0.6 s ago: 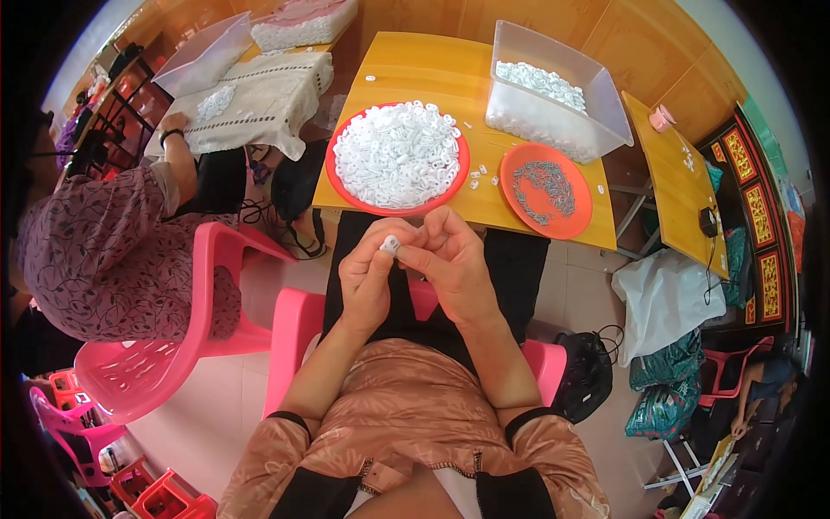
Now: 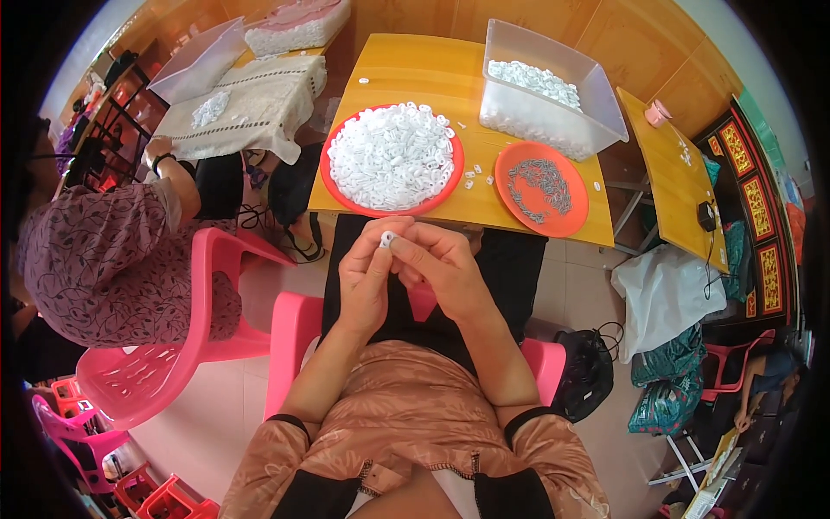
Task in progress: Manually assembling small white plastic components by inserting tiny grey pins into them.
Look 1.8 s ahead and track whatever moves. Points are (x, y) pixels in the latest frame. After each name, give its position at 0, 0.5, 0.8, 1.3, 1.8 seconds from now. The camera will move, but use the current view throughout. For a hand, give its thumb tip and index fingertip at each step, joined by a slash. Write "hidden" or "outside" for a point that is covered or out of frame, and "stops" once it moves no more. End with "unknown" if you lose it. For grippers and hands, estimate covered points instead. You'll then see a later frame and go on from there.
left hand: (388, 246)/(408, 227) (371, 248)/(394, 224) (373, 255)/(408, 233) (368, 234)/(394, 217) (386, 234)/(410, 220)
right hand: (403, 243)/(391, 248) (386, 264)/(393, 244) (388, 268)/(404, 261) (388, 249)/(391, 246) (403, 232)/(399, 253)

